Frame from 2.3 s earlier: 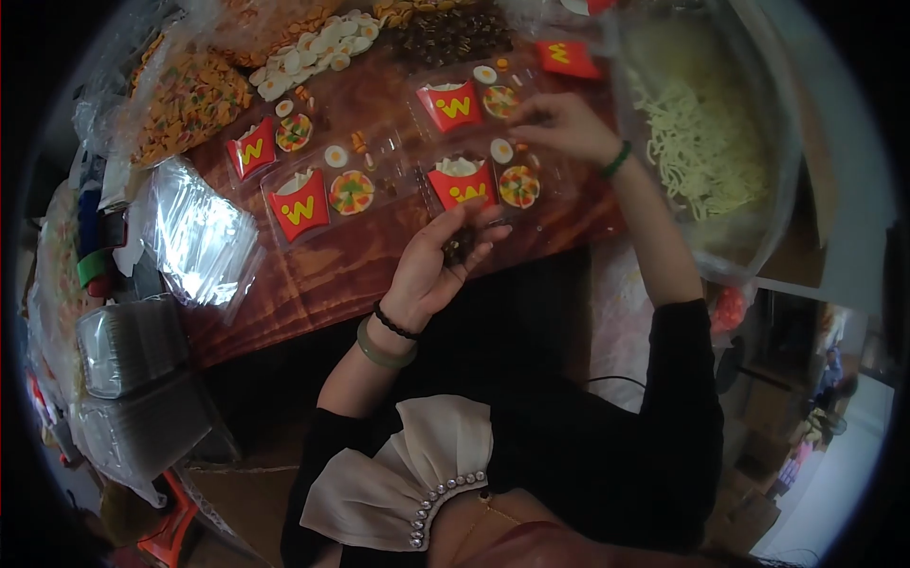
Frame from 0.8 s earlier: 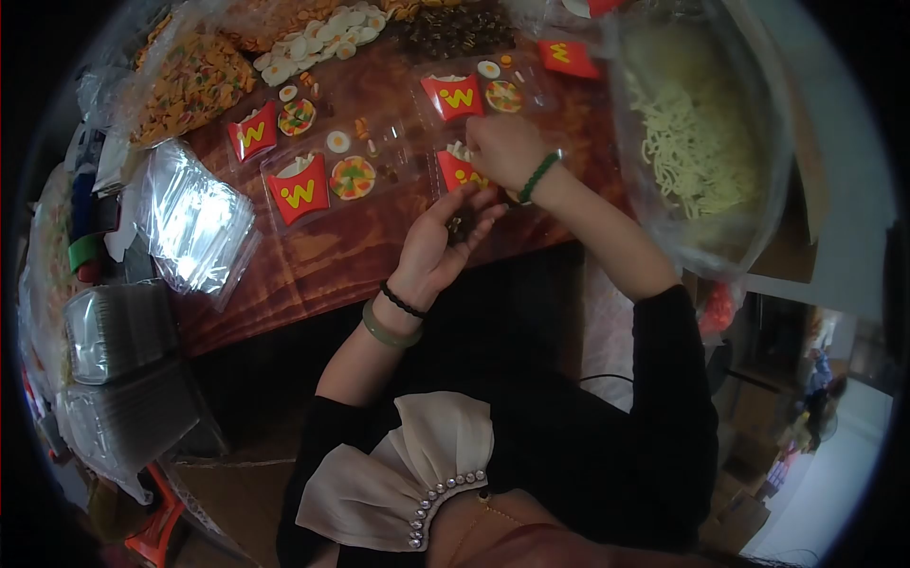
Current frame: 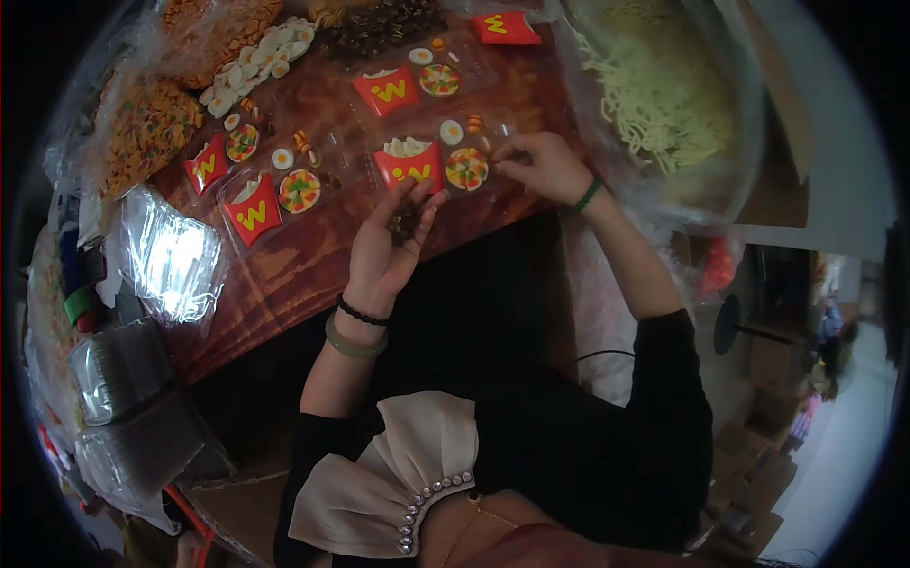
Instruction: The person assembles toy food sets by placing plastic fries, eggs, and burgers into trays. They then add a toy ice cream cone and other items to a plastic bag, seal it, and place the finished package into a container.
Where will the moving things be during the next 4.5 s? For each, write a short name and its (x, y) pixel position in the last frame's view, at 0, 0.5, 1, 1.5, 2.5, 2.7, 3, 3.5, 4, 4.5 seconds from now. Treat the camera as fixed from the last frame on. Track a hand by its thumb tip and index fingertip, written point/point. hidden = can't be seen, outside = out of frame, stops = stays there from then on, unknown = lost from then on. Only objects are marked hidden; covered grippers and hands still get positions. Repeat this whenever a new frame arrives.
handful of small brown toy pieces: (404, 223) (412, 216) (445, 193) (430, 182) hidden hidden hidden hidden hidden hidden
left hand: (393, 191)/(414, 181) (386, 184)/(419, 175) (428, 156)/(465, 148) (423, 148)/(457, 140) (385, 1)/outside outside outside outside outside outside
right hand: (500, 167)/(499, 159) (508, 171)/(502, 159) (481, 183)/(479, 169) (491, 95)/(494, 90) (489, 57)/(487, 49) outside outside outside outside outside

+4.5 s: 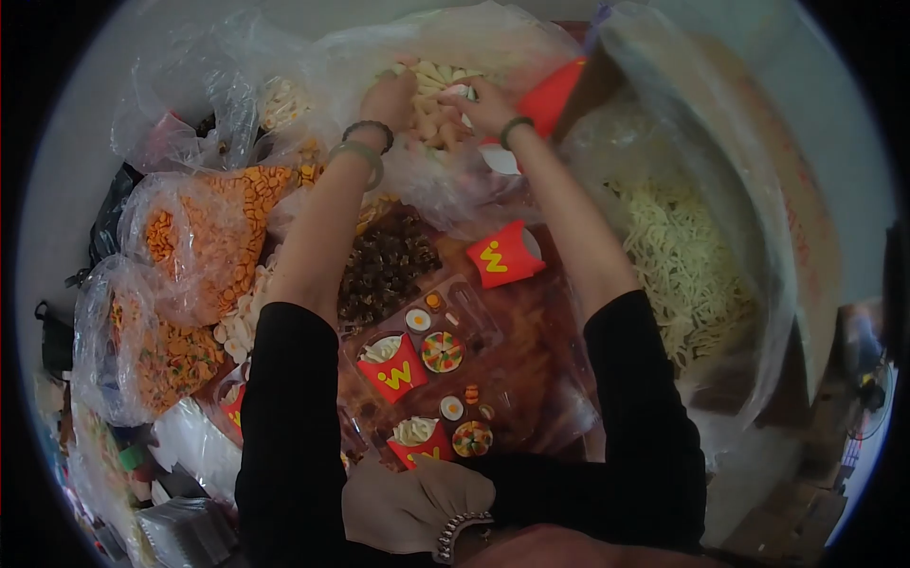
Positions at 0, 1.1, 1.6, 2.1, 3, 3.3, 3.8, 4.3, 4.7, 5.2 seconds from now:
green toy ice cream cone: hidden (501, 370) hidden hidden hidden hidden hidden (499, 414) stops
pink toy ice cream cone: hidden (382, 434) (391, 476) (347, 428) stops
white toy ice cream cone: hidden (393, 424) (384, 457) (330, 473) (274, 360) (281, 367) stops
cream toy ice cream cone: hidden (382, 475) (397, 508) (338, 517) (301, 483) (290, 471) (360, 465) hidden hidden hidden
left hand: (410, 93)/(413, 81) (359, 449)/(378, 436) (367, 483)/(385, 464) (306, 494)/(321, 481) (269, 462)/(292, 456) (259, 459)/(274, 446) (327, 450)/(344, 433) (299, 467)/(323, 439) outside outside
right hand: (449, 97)/(458, 88) (509, 370)/(490, 364) (421, 491)/(398, 470) (334, 431)/(340, 411) (277, 393)/(269, 383) (283, 440)/(274, 427) (377, 484)/(368, 470) (340, 211)/(348, 175) outside outside/(171, 564)

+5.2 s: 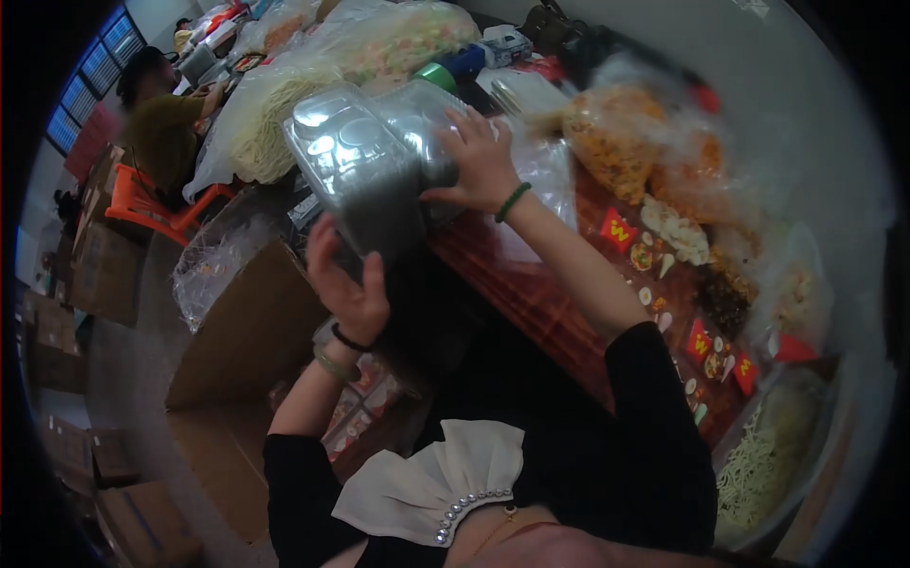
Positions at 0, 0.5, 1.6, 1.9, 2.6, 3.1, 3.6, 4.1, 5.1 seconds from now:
clear tray of toy food: (651, 302) (651, 302) (651, 302) (651, 302) (651, 302) (651, 302) (651, 302) (635, 319) (625, 313)
clear plastic tray lid: hidden (437, 108) (447, 102) (622, 157) (658, 309) (633, 304) (633, 307) (631, 315) (623, 310)
clear plastic bag: hidden hidden hidden hidden hidden hidden hidden (558, 216) (553, 236)
left hand: (376, 256)/(319, 226) (476, 220)/(440, 183) (473, 184)/(452, 142) (534, 167)/(468, 115) (634, 282)/(638, 278) (609, 290)/(600, 261) (609, 295)/(599, 266) (599, 305)/(588, 281) (539, 262)/(539, 253)
right hand: (426, 192)/(436, 128) (449, 159)/(460, 135) (477, 110)/(486, 103) (659, 169)/(651, 180) (691, 305)/(684, 310) (657, 308)/(667, 289) (621, 343)/(641, 294) (625, 351)/(634, 296) (610, 345)/(619, 287)

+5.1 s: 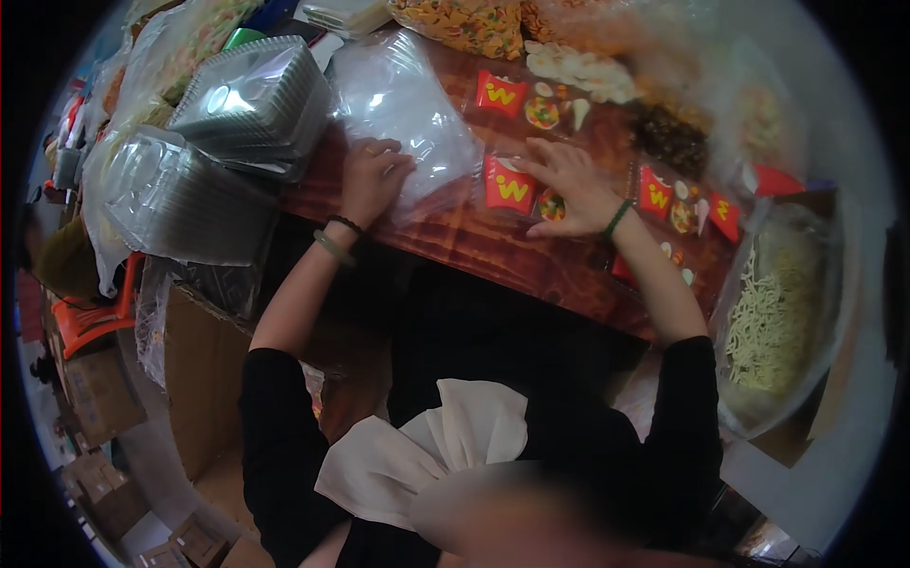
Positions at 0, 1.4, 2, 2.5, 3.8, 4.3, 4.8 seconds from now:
clear tray of toy food: (533, 192) (503, 215) (487, 184) (464, 165) (502, 269) (513, 281) (528, 326)
clear plastic tray lid: (532, 187) (501, 213) (485, 182) (464, 163) hidden hidden hidden
clear plastic bag: (409, 135) (409, 139) (404, 124) (417, 128) (518, 271) (553, 302) (545, 332)
left hand: (410, 170)/(406, 160) (425, 155)/(421, 150) (440, 166)/(447, 159) (444, 188)/(440, 188) (543, 178)/(557, 153) (664, 182)/(661, 184) (530, 208)/(557, 212)
right hand: (534, 234)/(517, 162) (505, 243)/(475, 179) (479, 211)/(467, 138) (447, 198)/(462, 132) (577, 225)/(595, 200) (612, 267)/(612, 263) (583, 299)/(582, 266)

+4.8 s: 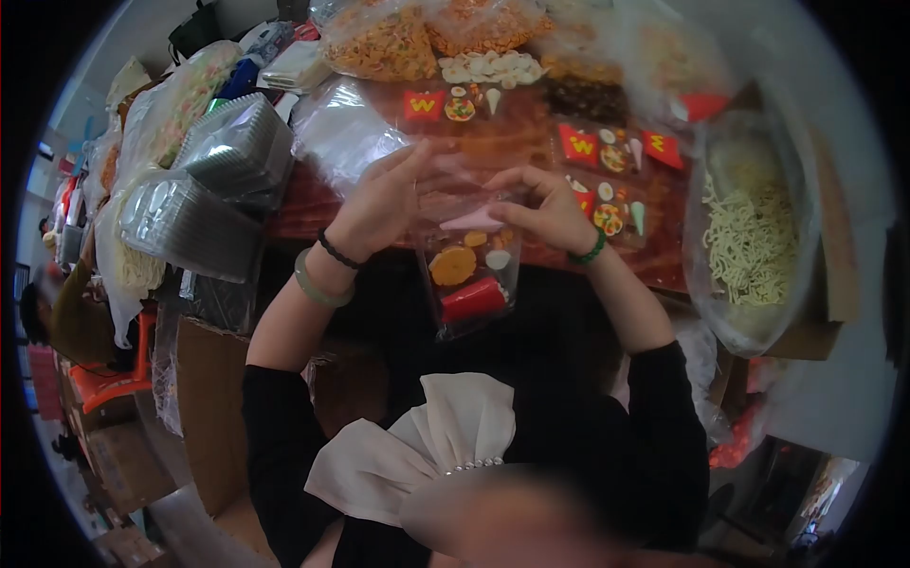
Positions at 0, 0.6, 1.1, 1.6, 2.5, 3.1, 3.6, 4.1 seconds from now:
clear plastic bag: (468, 248) (473, 251) (475, 260) (467, 264) (475, 259) (473, 267) (470, 263) (465, 278)
left hand: (418, 148)/(452, 154) (426, 202)/(433, 196) (436, 195)/(446, 196) (438, 190)/(447, 190) (442, 192)/(450, 190) (445, 200)/(449, 194) (417, 199)/(418, 196) (426, 247)/(422, 248)
right hand: (495, 214)/(489, 191) (495, 182)/(492, 183) (474, 225)/(486, 216) (476, 205)/(483, 186) (463, 169)/(462, 160) (466, 197)/(455, 188) (597, 144)/(572, 142) (503, 240)/(504, 238)

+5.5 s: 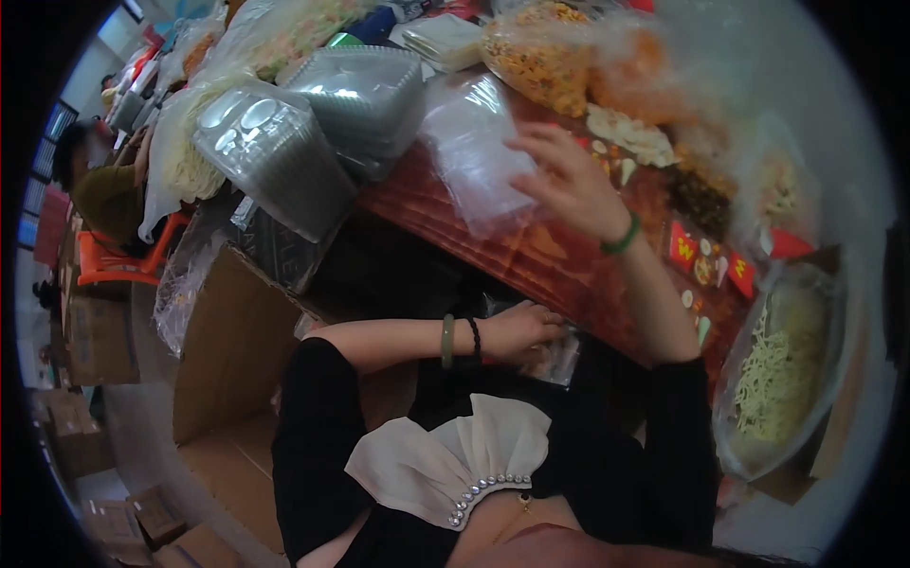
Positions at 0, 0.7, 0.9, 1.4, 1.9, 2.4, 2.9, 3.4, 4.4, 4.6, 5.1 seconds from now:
clear tray of toy food: (543, 355) (531, 338) stops
clear tray of toy food: (609, 160) (609, 160) (609, 160) (609, 160) (609, 160) (609, 160) (609, 160) (597, 155) (587, 183) (588, 182) (589, 191)
clear plastic tray lid: (358, 78) (358, 78) (358, 78) (347, 76) (348, 61) (533, 79) (592, 191) (577, 160) (576, 187) stops
clear plastic bag: (546, 355) (532, 338) stops
clear plastic bag: hidden hidden hidden hidden hidden hidden (512, 129) (512, 129) (512, 129) (511, 136) (511, 162)
left hand: (539, 357)/(563, 336) (391, 141)/(370, 105) (389, 137)/(370, 102) (380, 131)/(365, 98) (376, 121)/(365, 102) (434, 77)/(454, 67) (569, 159)/(581, 155) (567, 134)/(572, 133) (511, 202)/(510, 189) (507, 206)/(507, 198) (511, 175)/(500, 171)
right hand: (517, 187)/(515, 146) (347, 96)/(368, 84) (346, 93)/(368, 83) (357, 93)/(363, 92) (358, 61)/(363, 54) (611, 75)/(600, 89) (647, 178)/(639, 168) (602, 200)/(608, 121) (580, 214)/(593, 159) stops

